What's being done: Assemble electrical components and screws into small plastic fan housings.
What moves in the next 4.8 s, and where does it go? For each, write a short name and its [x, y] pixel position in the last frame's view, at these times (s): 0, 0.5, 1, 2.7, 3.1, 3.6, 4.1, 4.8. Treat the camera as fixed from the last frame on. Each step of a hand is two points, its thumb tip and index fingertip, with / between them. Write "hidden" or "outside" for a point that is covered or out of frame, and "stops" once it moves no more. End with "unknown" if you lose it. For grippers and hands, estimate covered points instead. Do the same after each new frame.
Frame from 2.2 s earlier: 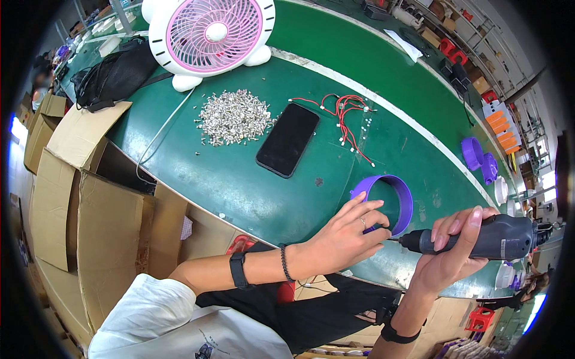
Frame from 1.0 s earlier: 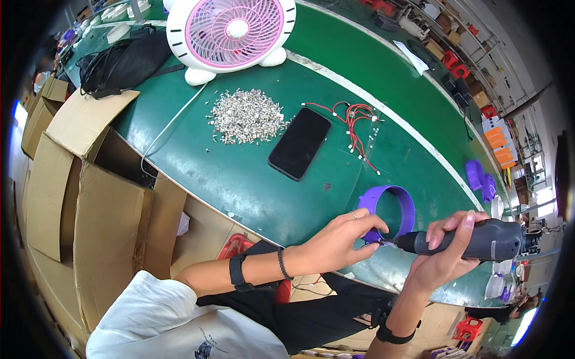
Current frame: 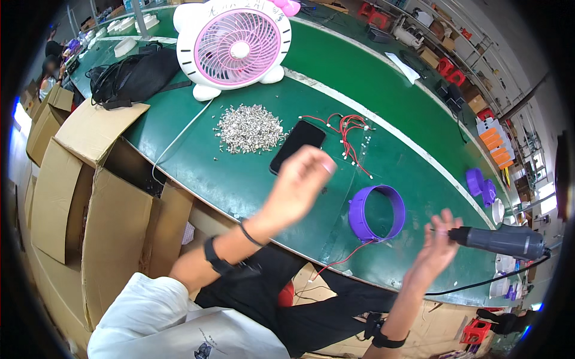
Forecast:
purple plastic ring housing: [377, 214] [380, 217] [383, 214] [449, 151] stops
red wire with white connectors: [344, 259] [344, 259] [326, 266] [331, 148] stops
left hand: [331, 165]/[331, 169] [351, 203]/[358, 189] [365, 242]/[371, 237] [313, 228]/[317, 220] [317, 232]/[322, 223] [315, 230]/[314, 226] [313, 224]/[317, 217] [304, 67]/[301, 61]
right hand: [443, 225]/[455, 217] [392, 231]/[401, 218] [390, 229]/[396, 219] [400, 166]/[404, 167] [404, 164]/[417, 155] [386, 251]/[389, 243] [414, 264]/[414, 261] [412, 269]/[411, 268]

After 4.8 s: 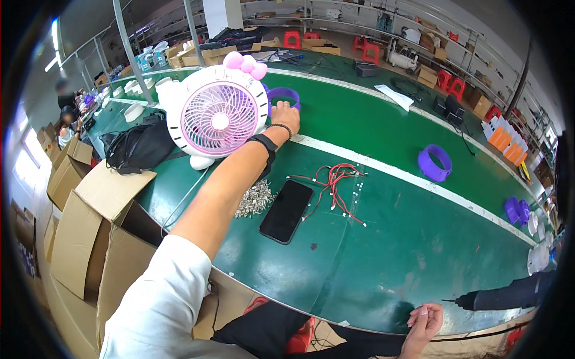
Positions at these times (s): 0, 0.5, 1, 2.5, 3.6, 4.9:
dark electric screwdriver: [508, 297] [508, 297] hidden [342, 291] [346, 301] [320, 248]
purple plastic ring housing: [283, 101] [377, 213] [361, 337] [343, 274] [340, 278] [332, 251]
red wire with white connectors: hidden hidden [335, 345] [358, 320] [358, 316] [352, 316]
left hand: [295, 122]/[292, 116] [376, 242]/[383, 233] [354, 321]/[361, 310] [365, 310]/[375, 302] [368, 305]/[374, 300] [357, 295]/[363, 291]
right hand: [425, 307]/[424, 306] [456, 323]/[473, 319] unknown

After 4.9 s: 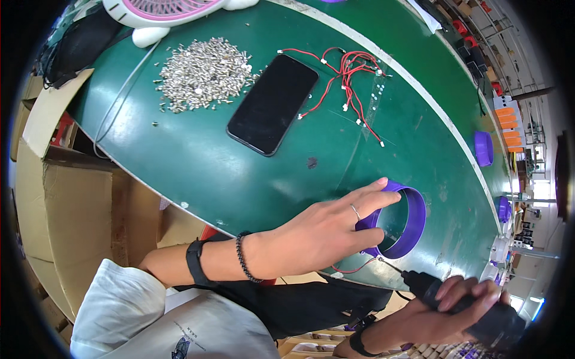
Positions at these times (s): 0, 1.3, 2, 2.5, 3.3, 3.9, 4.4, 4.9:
dark electric screwdriver: [467, 307] [442, 312] [452, 338] [442, 352] [452, 319] [448, 306] [444, 309] [441, 310]
left hand: [359, 243]/[369, 240] [362, 247]/[368, 241] [369, 287]/[392, 268] [360, 292]/[368, 282] [370, 245]/[393, 197] [378, 244]/[389, 188] stops
right hand: [495, 291]/[505, 284] [458, 321]/[488, 328] outside/[487, 334] outside [488, 338]/[485, 322] [486, 341]/[493, 304] [476, 326]/[494, 308] [462, 335]/[488, 316]

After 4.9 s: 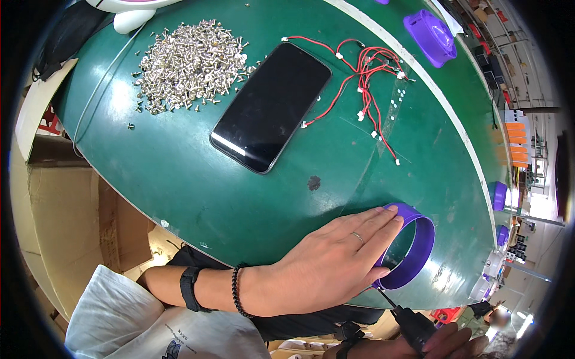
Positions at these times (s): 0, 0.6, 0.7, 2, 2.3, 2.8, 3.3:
dark electric screwdriver: [431, 343] [437, 346] [430, 343] [441, 328] [452, 343] [439, 345] [423, 348]
purple plastic ring housing: [400, 247] [400, 245] [399, 250] [388, 245] [391, 264] [367, 256] [368, 257]
red wire with white connectors: hidden hidden hidden [325, 268] [335, 283] [352, 306] hidden
left hand: [382, 274]/[397, 218] [373, 305]/[391, 290] [364, 305]/[373, 296] [393, 231]/[411, 211] [368, 310]/[440, 264] [342, 297]/[412, 264] [347, 299]/[406, 266]
right hand: outside/[474, 355] outside/[484, 354] outside/[481, 348] [460, 338]/[457, 339] [459, 356]/[465, 345] outside outside

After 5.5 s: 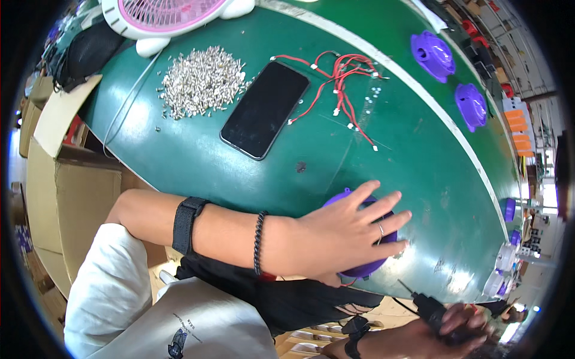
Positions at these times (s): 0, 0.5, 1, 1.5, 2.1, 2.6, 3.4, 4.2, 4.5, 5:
dark electric screwdriver: [451, 323] [488, 349] hidden hidden hidden hidden hidden hidden hidden hidden
purple plastic ring housing: [359, 233] [440, 326] [479, 320] outside [417, 332] [426, 66] [506, 120] stops
white plastic ring housing: hidden hidden hidden hidden hidden hidden hidden hidden outside [335, 5]
red wire with white connectors: [349, 284] [364, 241] [392, 240] [387, 236] [389, 211] [387, 173] [379, 117] stops
left hand: [346, 276]/[406, 245] [357, 226]/[424, 177] [387, 230]/[449, 178] [371, 245]/[447, 221] [345, 192]/[412, 127] [409, 100]/[427, 50] [363, 247]/[366, 238] [294, 78]/[286, 69] [330, 15]/[337, 3] [338, 25]/[324, 5]
right hand: [471, 335]/[486, 319] [469, 302]/[483, 290] [400, 260]/[422, 253] [394, 255]/[392, 251] [425, 220]/[419, 212] [381, 255]/[404, 237] [371, 283]/[383, 270] [392, 289]/[396, 277] [406, 301]/[420, 292] [414, 297]/[435, 299]

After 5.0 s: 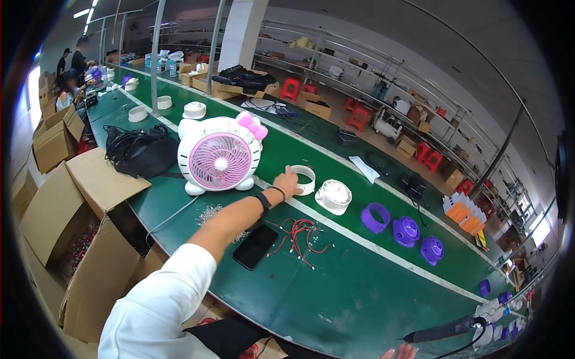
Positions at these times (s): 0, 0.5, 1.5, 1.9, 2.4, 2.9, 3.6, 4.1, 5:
dark electric screwdriver: [442, 331] [445, 336] [353, 319] [354, 318] [362, 324] [382, 334] [376, 325] [386, 330] [452, 315]
white plastic ring housing: [301, 180] [297, 313] [315, 308] [316, 308] [319, 308] [320, 309] [324, 309] stops
left hand: [302, 194]/[295, 179] [276, 303]/[290, 294] [313, 334]/[311, 328] [311, 336]/[309, 329] [313, 336]/[313, 329] [316, 333]/[318, 328] [310, 334]/[315, 322] [312, 334]/[311, 325] [250, 230]/[258, 233]
right hand: outside/[394, 357] [451, 325]/[468, 313] [370, 311]/[376, 311] [373, 311]/[374, 312] [365, 315]/[372, 315] [382, 318]/[386, 317] [361, 308]/[369, 307] [370, 305]/[374, 306] [348, 320]/[366, 313]

